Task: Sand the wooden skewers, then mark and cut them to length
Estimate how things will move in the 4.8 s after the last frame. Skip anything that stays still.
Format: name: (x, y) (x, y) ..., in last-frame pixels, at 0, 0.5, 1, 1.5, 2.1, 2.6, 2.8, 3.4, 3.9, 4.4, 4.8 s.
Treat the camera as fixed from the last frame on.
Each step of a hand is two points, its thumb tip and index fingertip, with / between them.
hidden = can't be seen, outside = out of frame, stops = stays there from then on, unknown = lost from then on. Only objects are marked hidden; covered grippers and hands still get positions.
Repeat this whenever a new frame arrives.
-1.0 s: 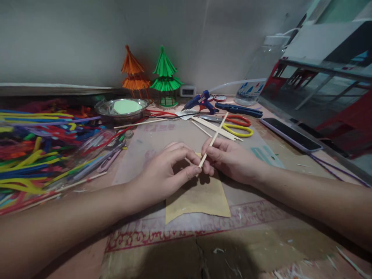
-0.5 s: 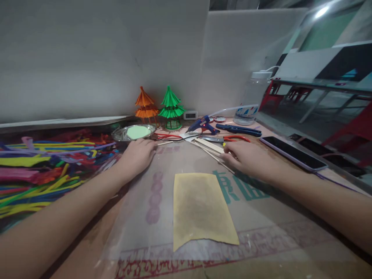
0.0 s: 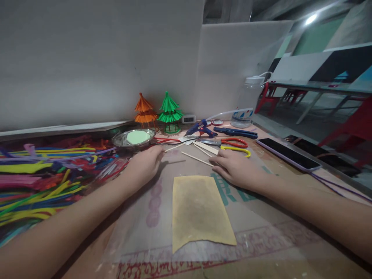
yellow sandpaper sheet: (199, 209) (199, 209) (199, 209) (199, 209) (199, 209) (199, 209) (199, 209) (199, 209) (200, 214) stops
wooden skewer: (170, 150) (201, 174) (230, 149) (221, 156) (229, 160) (227, 167) (227, 163) (218, 167) (236, 152) (210, 166) (204, 159)
left hand: (161, 155)/(164, 154) (185, 183)/(193, 175) (189, 184)/(194, 178) (192, 193)/(197, 187) (196, 193)/(197, 198) (192, 193)/(192, 200) (195, 193)/(192, 199) (199, 199)/(196, 197) (195, 196)/(200, 188) (197, 204)/(200, 191) (197, 204)/(200, 190)
right hand: (213, 166)/(211, 164) (215, 182)/(201, 173) (215, 157)/(215, 168) (212, 162)/(214, 173) (198, 187)/(201, 188) (205, 179)/(199, 184) (203, 180)/(205, 181) (207, 176)/(205, 180) (209, 175)/(213, 175) (202, 182)/(201, 188) (200, 185)/(202, 191)

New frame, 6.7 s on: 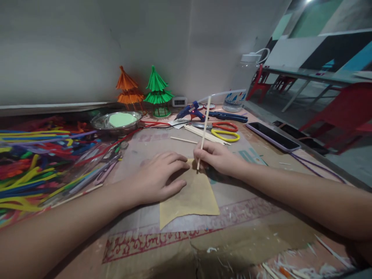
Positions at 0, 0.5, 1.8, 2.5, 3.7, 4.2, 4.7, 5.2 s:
wooden skewer: (204, 133) (208, 133) (196, 137) (197, 137) (194, 140) (196, 143) (188, 136) (208, 134)
right hand: (191, 153)/(198, 161) (199, 141)/(201, 147) (190, 158)/(191, 163) (190, 160)/(190, 165) (188, 163)/(190, 170) (188, 163)/(190, 170) (189, 159)/(196, 166) (200, 141)/(201, 147)

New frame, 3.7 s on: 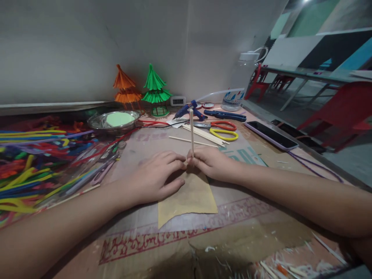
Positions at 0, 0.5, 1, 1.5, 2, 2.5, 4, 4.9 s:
wooden skewer: (192, 139) (194, 143) (187, 136) (206, 134) (207, 129) (222, 129) (205, 135) (209, 137)
left hand: (184, 181)/(187, 172) (184, 182)/(187, 173) (184, 182)/(187, 172) (185, 181)/(187, 172) (184, 181)/(188, 170) (187, 187)/(189, 172) stops
right hand: (187, 162)/(189, 170) (187, 163)/(189, 170) (188, 159)/(194, 166) (198, 141)/(199, 147) (192, 143)/(195, 153) (194, 147)/(196, 150) (193, 156)/(196, 161) (195, 154)/(197, 161)

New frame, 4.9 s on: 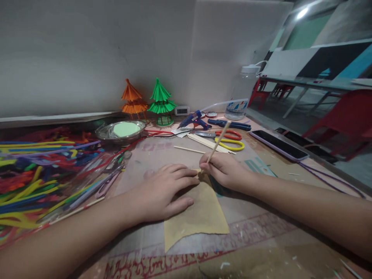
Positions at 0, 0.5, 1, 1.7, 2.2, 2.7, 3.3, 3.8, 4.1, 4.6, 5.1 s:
wooden skewer: (216, 147) (217, 148) (212, 147) (211, 145) (210, 145) (209, 145) (209, 145) (208, 147) (206, 147) (204, 146) (207, 140)

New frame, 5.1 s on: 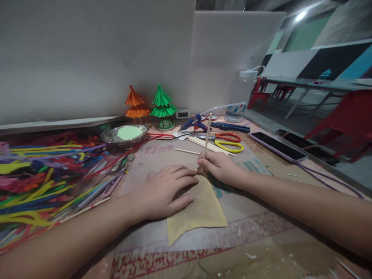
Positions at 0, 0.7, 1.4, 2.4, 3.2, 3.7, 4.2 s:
yellow sandpaper sheet: (196, 205) (192, 197) (128, 128) (127, 137) (126, 130) (143, 127) (130, 124)
wooden skewer: (206, 143) (219, 138) (216, 138) (209, 145) hidden hidden hidden
left hand: (193, 200)/(199, 183) (189, 194)/(185, 168) (112, 115)/(113, 114) (107, 129)/(110, 128) (154, 156)/(154, 148) (139, 138)/(138, 127) (126, 130)/(124, 127)
right hand: (197, 161)/(201, 167) (209, 142)/(211, 152) (204, 145)/(206, 158) (210, 148)/(208, 143) (150, 202)/(140, 206) (195, 169)/(177, 190) (186, 174)/(179, 172)

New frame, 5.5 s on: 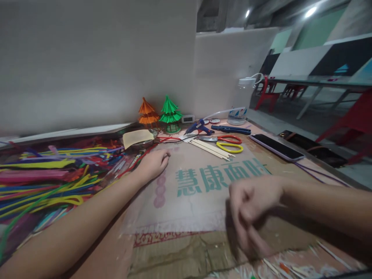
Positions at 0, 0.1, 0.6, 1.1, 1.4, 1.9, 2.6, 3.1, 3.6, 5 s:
clear plastic ruler: hidden hidden hidden hidden hidden hidden hidden hidden (178, 158) (184, 173)
left hand: (171, 161)/(170, 155) (171, 161)/(170, 155) (167, 158)/(169, 158) (174, 165)/(174, 158) (178, 170)/(180, 173) (136, 151)/(138, 153) (141, 165)/(145, 164) (131, 141)/(130, 144) (168, 170)/(176, 168) (181, 178)/(187, 178)

